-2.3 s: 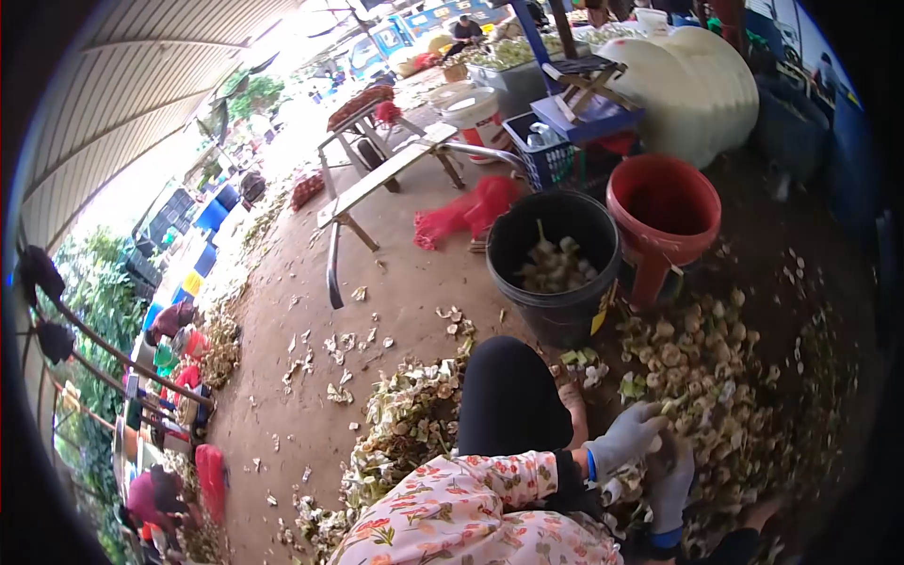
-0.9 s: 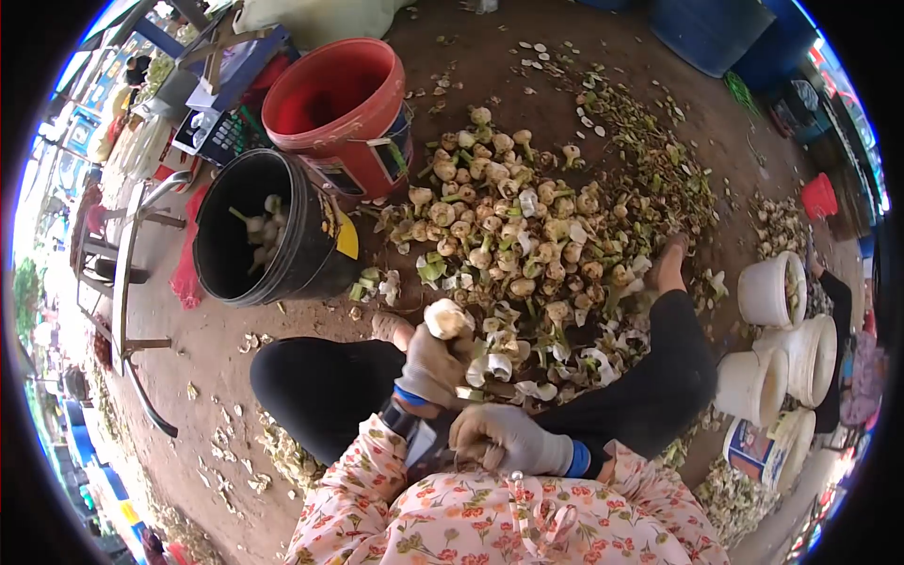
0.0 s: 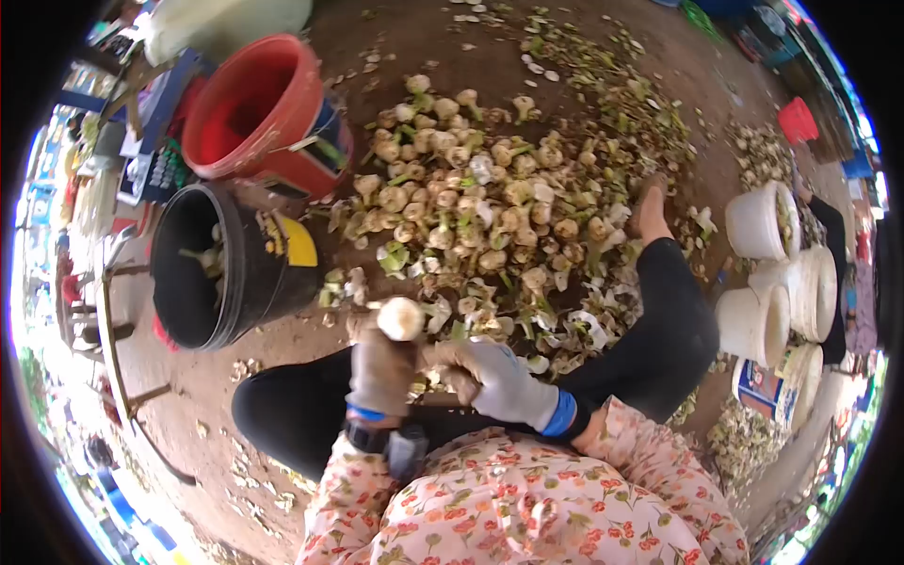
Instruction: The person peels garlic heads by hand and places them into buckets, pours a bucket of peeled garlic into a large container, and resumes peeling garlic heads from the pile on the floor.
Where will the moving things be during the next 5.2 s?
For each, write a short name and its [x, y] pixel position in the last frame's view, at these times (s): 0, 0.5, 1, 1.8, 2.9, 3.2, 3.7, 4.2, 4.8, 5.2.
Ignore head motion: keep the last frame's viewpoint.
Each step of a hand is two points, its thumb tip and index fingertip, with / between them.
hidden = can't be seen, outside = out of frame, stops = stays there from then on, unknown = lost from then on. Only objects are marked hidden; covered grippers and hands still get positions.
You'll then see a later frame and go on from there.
garlic head with green stem: hidden hidden [464, 303] [467, 337] [453, 320] [443, 332] [400, 330] [173, 271] hidden hidden
garlic head with green stem: hidden hidden hidden hidden hidden hidden hidden hidden [494, 281] [482, 319]
left hand: [410, 316]/[420, 312] [371, 278]/[390, 273] [482, 321]/[456, 271] [479, 357]/[459, 306] [455, 332]/[435, 295] [469, 346]/[425, 294] [372, 309]/[414, 296] [195, 295]/[223, 259] [504, 312]/[486, 255] [498, 328]/[483, 292]
right hand: [444, 387]/[434, 360] [530, 280]/[537, 279] [495, 288]/[490, 267] [483, 315]/[478, 317] [491, 322]/[489, 305] [467, 375]/[460, 372] [525, 437]/[488, 409] [557, 270]/[567, 262] [543, 261]/[535, 255] [493, 299]/[489, 283]

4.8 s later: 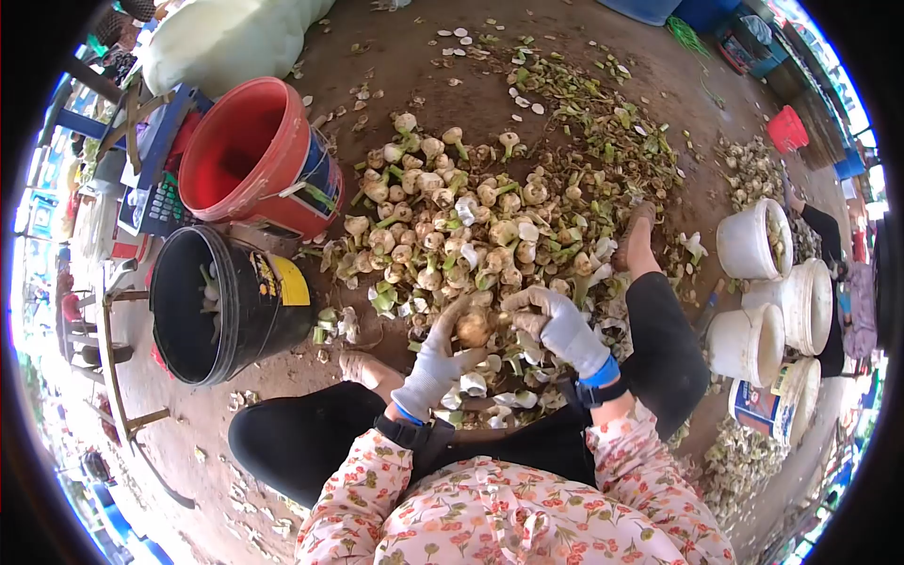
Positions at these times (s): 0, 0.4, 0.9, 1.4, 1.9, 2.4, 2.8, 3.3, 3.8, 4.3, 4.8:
garlic head with green stem: [473, 328] [458, 367] [442, 383] [437, 377] [445, 350] [399, 392] [412, 380] [427, 412] [426, 409] [413, 406] [361, 381]
left hand: [483, 357]/[466, 303] [475, 375]/[457, 344] [460, 408]/[446, 360] [408, 365]/[447, 361] [425, 361]/[428, 332] [408, 420]/[400, 369] [423, 415]/[401, 350] [422, 454]/[421, 366] [445, 434]/[432, 372] [411, 416]/[409, 369] [330, 363]/[358, 349]
right hand: [518, 309]/[512, 303] [468, 350]/[467, 332] [479, 370]/[465, 360] [471, 361]/[468, 355] [483, 334]/[481, 317] [450, 387]/[438, 367] [451, 391]/[443, 343] [489, 368]/[479, 343] [460, 406]/[453, 391] [453, 397]/[451, 401] [488, 404]/[489, 399]

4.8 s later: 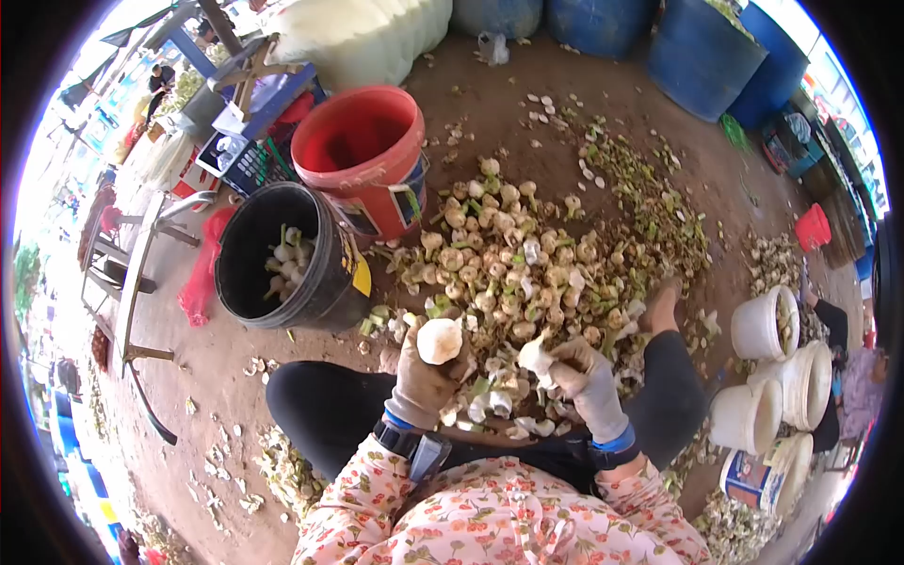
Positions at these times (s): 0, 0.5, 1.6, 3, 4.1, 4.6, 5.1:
garlic head with green stem: [439, 340] [375, 145] hidden hidden hidden hidden hidden
left hand: [418, 319]/[446, 313] [465, 276]/[495, 291] [397, 285]/[394, 287] [448, 305]/[470, 322] [534, 347]/[549, 346] [548, 334]/[558, 345] [510, 327]/[510, 323]
right hand: [551, 366]/[550, 366] [585, 341]/[546, 332] [506, 347]/[503, 344] [568, 367]/[542, 357] [584, 358]/[563, 340] [555, 387]/[552, 361] [527, 393]/[520, 363]

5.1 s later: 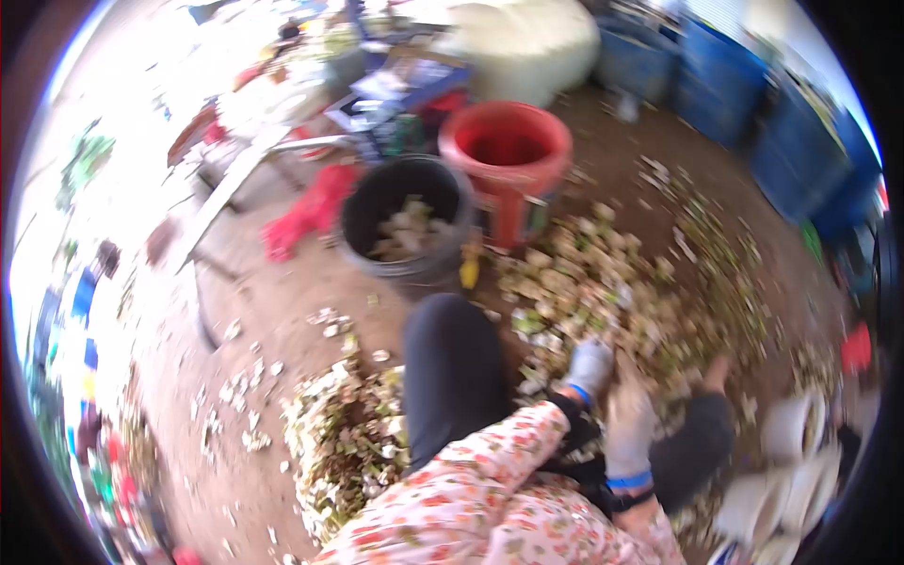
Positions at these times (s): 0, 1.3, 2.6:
left hand: [601, 346]/[600, 343] [586, 247]/[580, 253] [651, 242]/[666, 241]
right hand: [620, 392]/[620, 365] [669, 403]/[659, 378] [657, 239]/[643, 239]

